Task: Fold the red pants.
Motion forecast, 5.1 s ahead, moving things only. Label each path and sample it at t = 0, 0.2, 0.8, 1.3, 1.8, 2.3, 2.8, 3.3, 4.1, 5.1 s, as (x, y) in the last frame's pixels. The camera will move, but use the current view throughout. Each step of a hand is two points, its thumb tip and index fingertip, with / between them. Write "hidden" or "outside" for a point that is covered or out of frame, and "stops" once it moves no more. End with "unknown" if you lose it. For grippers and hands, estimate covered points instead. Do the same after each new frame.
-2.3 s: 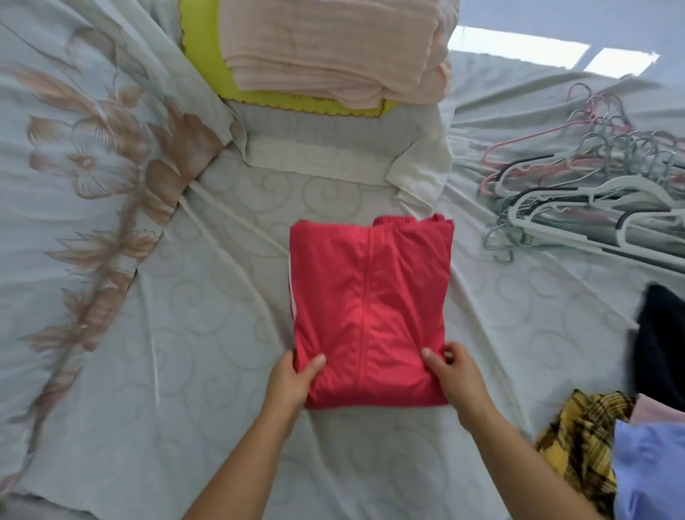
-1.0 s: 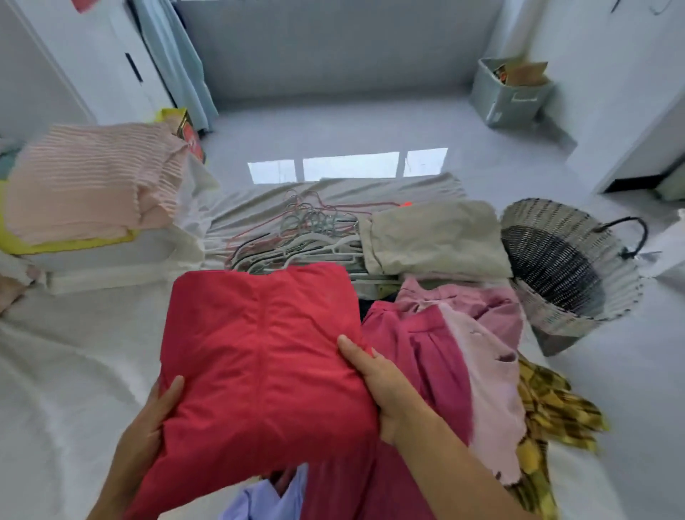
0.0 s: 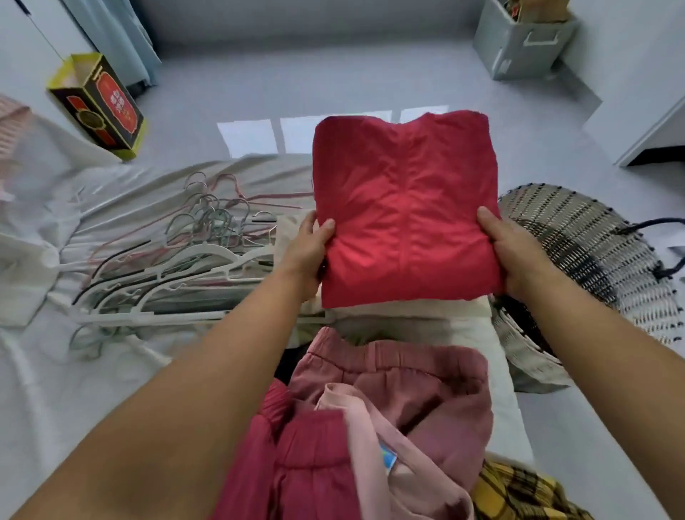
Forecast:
red zip jacket: (407, 209) (398, 240) (385, 237) stops
dark red pants: (294, 466) (294, 466) (276, 492) outside hidden hidden hidden hidden hidden hidden
left hand: (335, 221)/(330, 213) (349, 270)/(326, 255) (261, 367)/(265, 364) (219, 437)/(220, 414) unknown
right hand: (474, 203)/(463, 213) (443, 260)/(458, 247) (441, 319)/(437, 307) (328, 436)/(342, 444) unknown

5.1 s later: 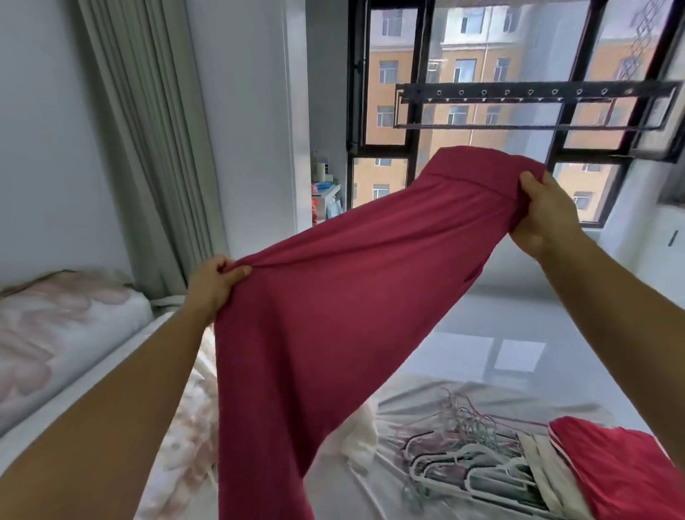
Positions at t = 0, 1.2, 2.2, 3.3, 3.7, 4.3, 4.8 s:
dark red pants: (337, 311) outside outside outside outside outside outside
left hand: (252, 266)/(244, 271) outside outside outside outside outside outside
right hand: (520, 178)/(515, 161) outside/(406, 477) outside outside outside outside outside

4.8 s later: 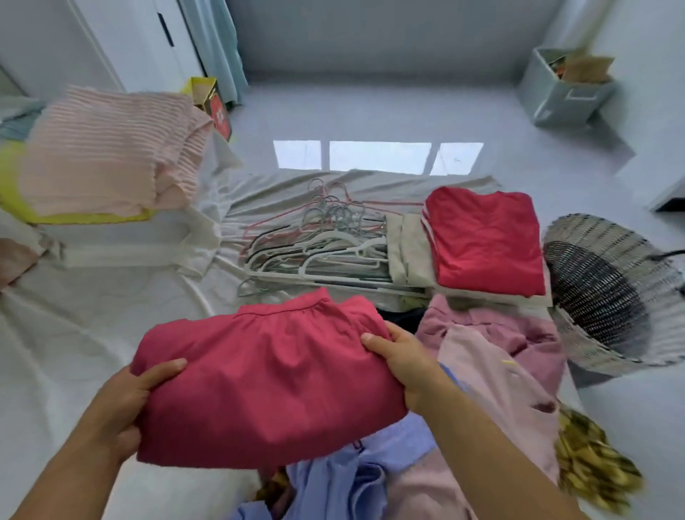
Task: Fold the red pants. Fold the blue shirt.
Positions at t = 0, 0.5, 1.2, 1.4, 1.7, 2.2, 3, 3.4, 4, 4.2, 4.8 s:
dark red pants: (273, 381) (508, 225) (488, 237) (495, 241) stops
light blue collared shirt: (353, 472) (353, 472) (353, 472) (353, 472) (351, 449) (347, 459) outside outside outside outside hidden
left hand: (195, 362)/(193, 346) (436, 204)/(434, 189) (420, 267)/(399, 253) (386, 312)/(388, 307) (373, 388)/(366, 384) (379, 339)/(386, 372) unknown
right hand: (359, 340)/(353, 331) (583, 214)/(582, 202) (515, 270)/(521, 257) (503, 279)/(500, 268) (430, 348)/(437, 358) (411, 375)/(413, 384) outside unknown

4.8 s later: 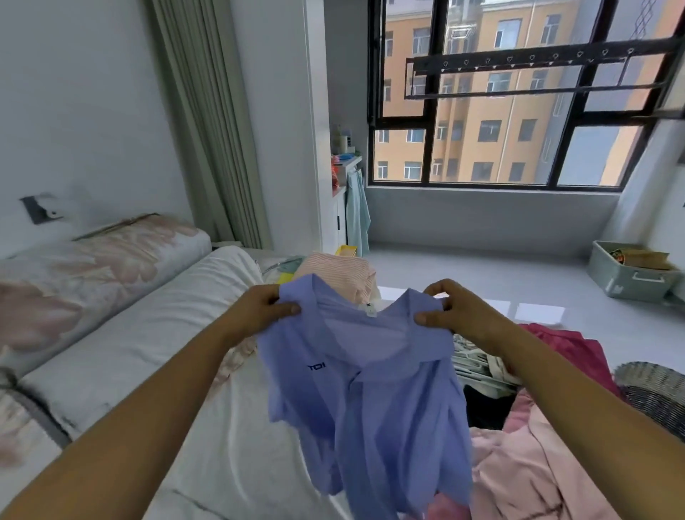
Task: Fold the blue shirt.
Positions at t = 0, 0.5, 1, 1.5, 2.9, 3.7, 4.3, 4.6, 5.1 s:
light blue collared shirt: (372, 402) (336, 460) (338, 425) (339, 446) (339, 449) stops
left hand: (301, 305)/(296, 313) (305, 370)/(290, 371) (315, 374)/(312, 371) (330, 417)/(335, 414) (348, 416)/(342, 420) (349, 413)/(346, 420) (348, 414)/(348, 418) stops
right hand: (412, 318)/(422, 306) (389, 373)/(387, 373) (369, 376)/(378, 377) (350, 408)/(349, 410) (354, 425)/(354, 424) (346, 420)/(348, 417) stops

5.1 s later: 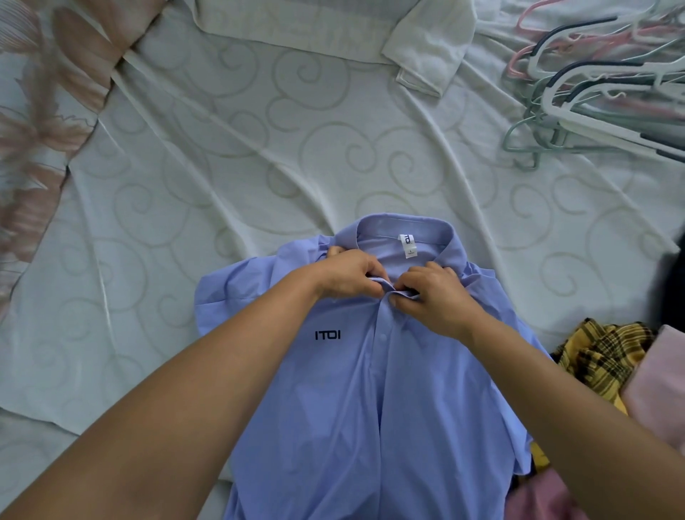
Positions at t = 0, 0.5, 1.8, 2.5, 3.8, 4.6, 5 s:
light blue collared shirt: (378, 375) (377, 375) (375, 384) (377, 376) (374, 412) outside hidden
left hand: (387, 287)/(395, 290) (356, 270)/(365, 264) (393, 267)/(385, 271) (356, 225)/(334, 186) (264, 286)/(247, 299) unknown
right hand: (389, 288)/(393, 297) (423, 293)/(420, 285) (402, 265)/(410, 274) (460, 249)/(477, 212) (499, 280)/(503, 291) unknown

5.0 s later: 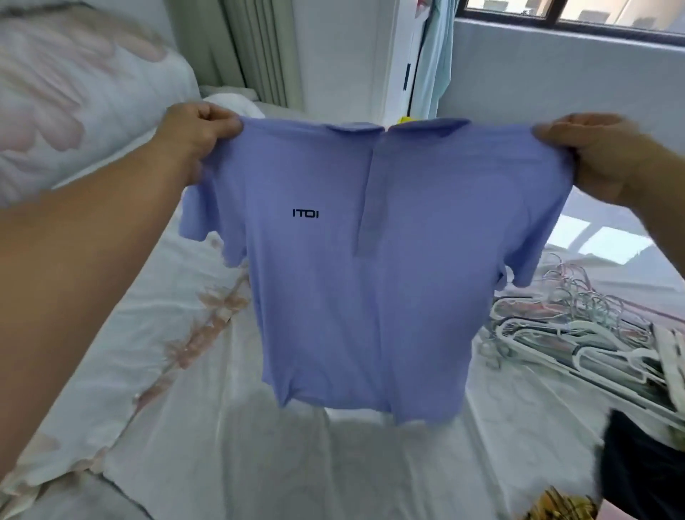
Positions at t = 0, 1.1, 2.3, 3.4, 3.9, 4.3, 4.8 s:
light blue collared shirt: (372, 263) (378, 430) (372, 411) (371, 421) (370, 435) (369, 434) (373, 447)
left hand: (248, 123)/(243, 120) outside (290, 313)/(288, 316) (262, 463)/(239, 474) (230, 494)/(213, 494) (228, 509)/(220, 507) (236, 504)/(230, 504)
right hand: (528, 132)/(536, 141) outside (444, 317)/(443, 320) (458, 438)/(471, 437) (492, 460)/(512, 484) (456, 507)/(447, 491) outside

